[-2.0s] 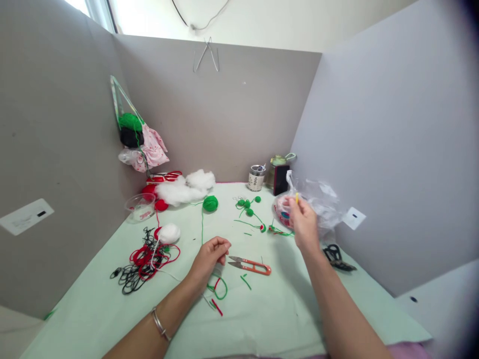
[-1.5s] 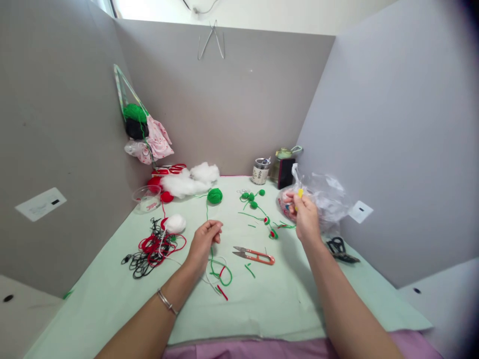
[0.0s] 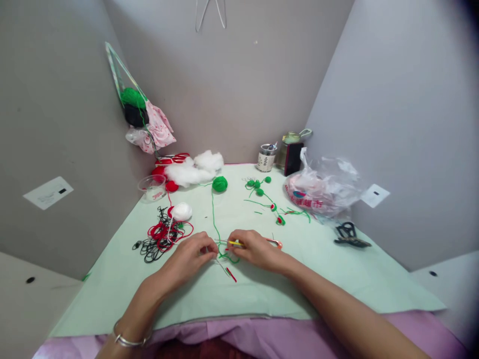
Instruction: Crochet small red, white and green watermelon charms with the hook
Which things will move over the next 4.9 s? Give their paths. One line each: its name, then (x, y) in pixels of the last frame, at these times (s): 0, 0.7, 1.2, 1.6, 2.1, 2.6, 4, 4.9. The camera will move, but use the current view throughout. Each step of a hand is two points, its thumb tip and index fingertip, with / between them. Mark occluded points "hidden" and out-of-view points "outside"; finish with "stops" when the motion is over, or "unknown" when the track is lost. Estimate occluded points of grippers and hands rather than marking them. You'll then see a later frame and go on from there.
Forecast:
yellow-handled crochet hook: (235, 243) (334, 217) (282, 237) (260, 252) (247, 242) (285, 233) (264, 254) (261, 251)
red yarn with crochet stitches: (162, 232) (162, 232) (162, 232) (146, 231) (201, 241) (201, 224) (231, 253) (232, 251)
left hand: (215, 254)/(219, 257) (194, 230)/(196, 227) (185, 231)/(187, 231) (191, 224)/(189, 228) (197, 232)/(196, 242) (145, 211)/(145, 214) (242, 261)/(249, 249) (231, 250)/(235, 249)
right hand: (231, 251)/(229, 254) (311, 209)/(311, 212) (261, 239)/(263, 248) (235, 254)/(241, 264) (225, 246)/(228, 259) (272, 234)/(270, 248) (246, 250)/(243, 264) (245, 255)/(245, 269)

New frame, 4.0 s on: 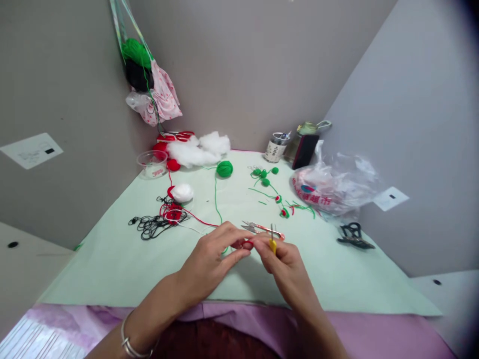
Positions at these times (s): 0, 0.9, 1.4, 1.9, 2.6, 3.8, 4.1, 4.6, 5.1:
yellow-handled crochet hook: (273, 245) (271, 242) (270, 241) (272, 244) (270, 246) (280, 287) (285, 284) (288, 244) (287, 248)
red yarn with crochet stitches: (246, 242) (248, 240) (250, 245) (250, 239) (248, 238) (238, 241) (244, 248) (244, 251) (252, 253)
left hand: (247, 250)/(256, 238) (236, 237)/(241, 237) (243, 249)/(244, 259) (241, 248)/(244, 248) (248, 249)/(246, 252) (241, 240)/(236, 246) (247, 246)/(241, 253) (246, 245)/(243, 251) (239, 243)/(236, 247)
right hand: (254, 239)/(248, 253) (253, 244)/(250, 258) (251, 239)/(248, 242) (247, 240)/(247, 246) (245, 239)/(245, 246) (256, 263)/(250, 254) (259, 261)/(248, 253) (274, 239)/(261, 248) (268, 241)/(255, 245)

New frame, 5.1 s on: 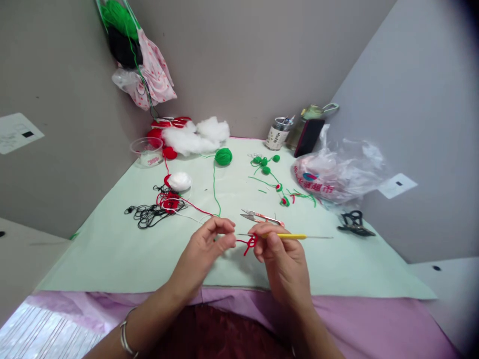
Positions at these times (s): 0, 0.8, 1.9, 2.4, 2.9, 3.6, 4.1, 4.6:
yellow-handled crochet hook: (288, 236) (298, 247) (282, 269) (292, 243) (297, 235) (297, 247) (307, 246) (298, 248)
red yarn with crochet stitches: (251, 242) (250, 237) (242, 229) (247, 235) (247, 238) (247, 237) (247, 235) (250, 239)
left hand: (237, 231)/(234, 235) (256, 243)/(260, 225) (254, 235)/(250, 215) (257, 239)/(251, 214) (249, 235)/(250, 222) (256, 239)/(254, 221) (250, 233)/(247, 220) (257, 240)/(255, 224)
right hand: (268, 229)/(255, 233) (268, 238)/(257, 239) (254, 244)/(245, 236) (262, 235)/(251, 237) (277, 232)/(261, 238) (270, 236)/(257, 238) (277, 236)/(264, 238) (265, 240)/(253, 241)

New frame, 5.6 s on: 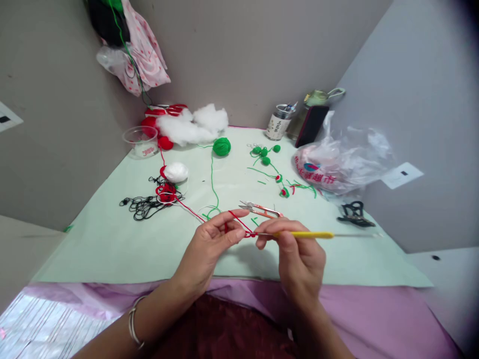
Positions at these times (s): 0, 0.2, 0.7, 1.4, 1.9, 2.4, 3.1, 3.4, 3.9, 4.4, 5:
yellow-handled crochet hook: (311, 235) (273, 280) (304, 242) (297, 238) (295, 233) (291, 231) (292, 229) (289, 234) (284, 235) (283, 232) (281, 232)
red yarn with crochet stitches: (249, 233) (247, 229) (252, 232) (254, 233) (248, 232) (254, 234) (258, 231) (252, 234) (248, 237) stops
left hand: (249, 228)/(249, 213) (253, 231)/(252, 212) (260, 234)/(258, 218) (258, 232)/(257, 218) (254, 232)/(254, 220) (254, 234)/(255, 222) (251, 233)/(255, 217) (255, 237)/(256, 214) (242, 232)/(253, 214) (236, 227)/(250, 213) (240, 230)/(249, 210)
right hand: (279, 232)/(263, 233) (255, 246)/(242, 239) (266, 230)/(255, 229) (270, 227)/(258, 228) (264, 228)/(256, 227) (257, 228)/(264, 231) (260, 228)/(267, 227) (253, 231)/(259, 229) (248, 232)/(254, 234) stops

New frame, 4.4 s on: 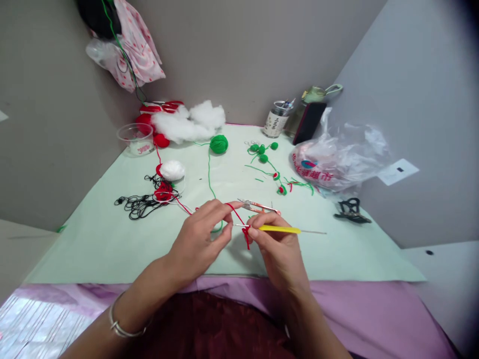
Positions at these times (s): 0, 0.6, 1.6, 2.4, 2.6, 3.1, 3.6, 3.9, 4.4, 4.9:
yellow-handled crochet hook: (280, 229) (278, 230) (273, 227) (269, 232) (270, 237) (270, 233) (275, 243) (271, 248) (273, 239) (274, 245)
left hand: (233, 225)/(247, 211) (236, 228)/(246, 208) (230, 224)/(241, 204) (241, 229)/(243, 208) (237, 230)/(243, 208) (234, 231)/(239, 208) (240, 228)/(240, 209) (240, 235)/(240, 210) (235, 228)/(237, 211) (242, 233)/(242, 213)
right hand: (247, 228)/(255, 230) (243, 229)/(251, 230) (241, 227)/(249, 230) (237, 231)/(243, 230) (236, 232)/(242, 232) (240, 231)/(246, 231) stops

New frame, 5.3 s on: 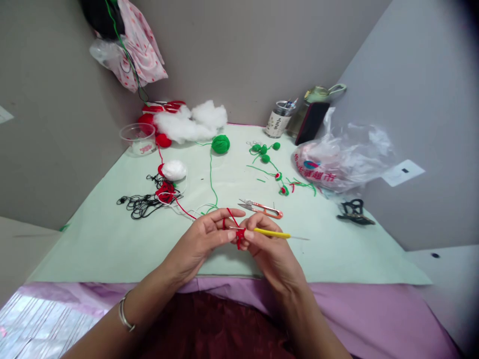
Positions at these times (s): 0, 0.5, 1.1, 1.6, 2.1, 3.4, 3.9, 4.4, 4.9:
yellow-handled crochet hook: (272, 233) (274, 236) (274, 235) (274, 236) (273, 235) (276, 246) (280, 236) (282, 232) (283, 230)
left hand: (243, 230)/(246, 214) (243, 231)/(246, 215) (242, 233)/(248, 217) (239, 227)/(245, 215) (236, 231)/(245, 215) (244, 229)/(241, 211) (242, 226)/(239, 205) (246, 229)/(243, 207) (246, 230)/(244, 207)
right hand: (243, 231)/(251, 234) (241, 232)/(250, 234) (242, 232)/(251, 233) (241, 231)/(250, 233) (243, 232)/(250, 234) (242, 230)/(248, 232) (249, 228)/(249, 228) (250, 227)/(249, 226) (260, 222)/(250, 221)

